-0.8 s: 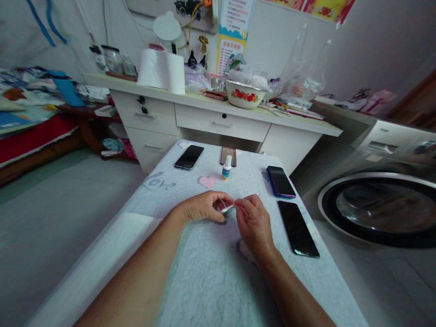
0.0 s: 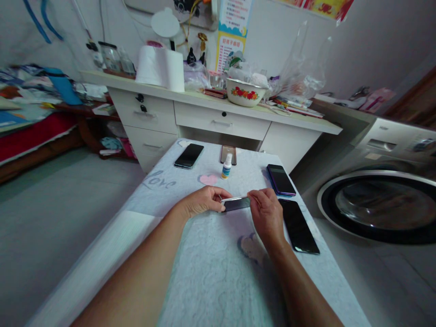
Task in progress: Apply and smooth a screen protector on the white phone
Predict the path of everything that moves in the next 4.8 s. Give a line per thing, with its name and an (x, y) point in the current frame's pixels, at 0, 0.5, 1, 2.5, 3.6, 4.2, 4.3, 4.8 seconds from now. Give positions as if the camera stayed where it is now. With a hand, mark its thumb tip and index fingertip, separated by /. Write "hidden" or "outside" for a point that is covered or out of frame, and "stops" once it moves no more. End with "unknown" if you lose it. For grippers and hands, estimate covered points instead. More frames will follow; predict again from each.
right hand: (253, 197)/(248, 195) (242, 201)/(235, 201) (232, 205)/(223, 204) (263, 194)/(258, 192) (269, 192)/(265, 190) (258, 195)/(255, 191) (258, 194)/(257, 190) (261, 194)/(257, 196)

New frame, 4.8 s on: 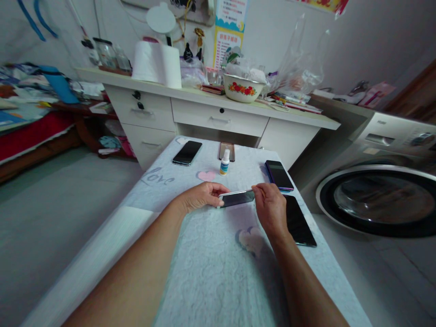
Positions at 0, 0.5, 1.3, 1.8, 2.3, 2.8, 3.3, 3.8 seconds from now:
right hand: (257, 188)/(254, 190) (257, 187)/(254, 188) (249, 191)/(243, 190) (248, 192)/(244, 187) (261, 188)/(257, 186) (253, 194)/(245, 189) (246, 194)/(238, 190) (247, 194)/(238, 191)

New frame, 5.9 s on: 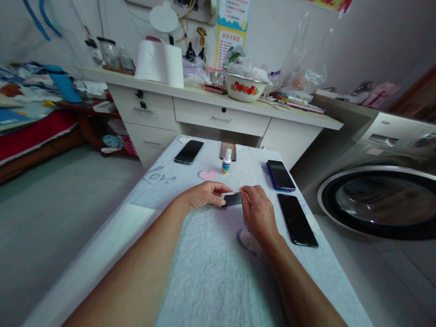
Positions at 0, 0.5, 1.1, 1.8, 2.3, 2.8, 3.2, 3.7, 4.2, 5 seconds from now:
right hand: (244, 193)/(239, 191) (249, 192)/(244, 190) (252, 190)/(249, 191) (247, 193)/(242, 191) (248, 192)/(244, 192) (251, 192)/(246, 191) stops

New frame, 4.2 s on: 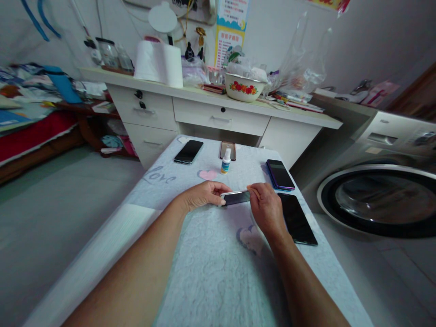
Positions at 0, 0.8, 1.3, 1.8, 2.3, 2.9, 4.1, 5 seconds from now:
right hand: (252, 190)/(248, 190) (252, 191)/(247, 190) (242, 193)/(237, 192) (234, 196)/(228, 196) (229, 199)/(222, 196) stops

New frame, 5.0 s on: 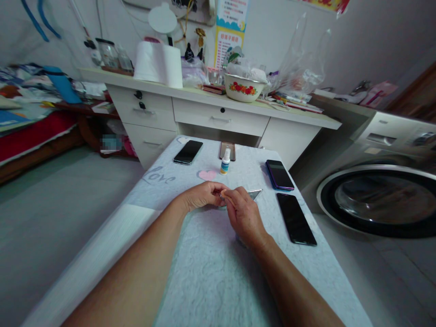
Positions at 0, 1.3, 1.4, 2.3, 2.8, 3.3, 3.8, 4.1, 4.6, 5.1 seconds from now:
right hand: (228, 199)/(222, 195) (246, 194)/(240, 192) (245, 195)/(239, 192) (229, 199)/(224, 196) (224, 202)/(216, 200) (227, 200)/(221, 197) (232, 198)/(227, 195) stops

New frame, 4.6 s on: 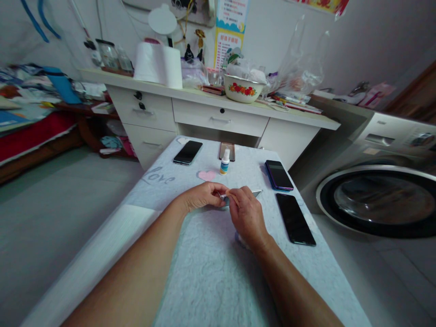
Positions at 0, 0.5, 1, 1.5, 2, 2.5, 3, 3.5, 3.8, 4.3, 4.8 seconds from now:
right hand: (232, 197)/(227, 195) (232, 199)/(227, 196) (232, 199)/(227, 196) (239, 197)/(233, 194) (243, 195)/(238, 195) (232, 198)/(227, 197) (226, 201)/(220, 198) (225, 201)/(219, 198) (231, 200)/(226, 197) (241, 196)/(235, 195) (248, 195)/(241, 192)

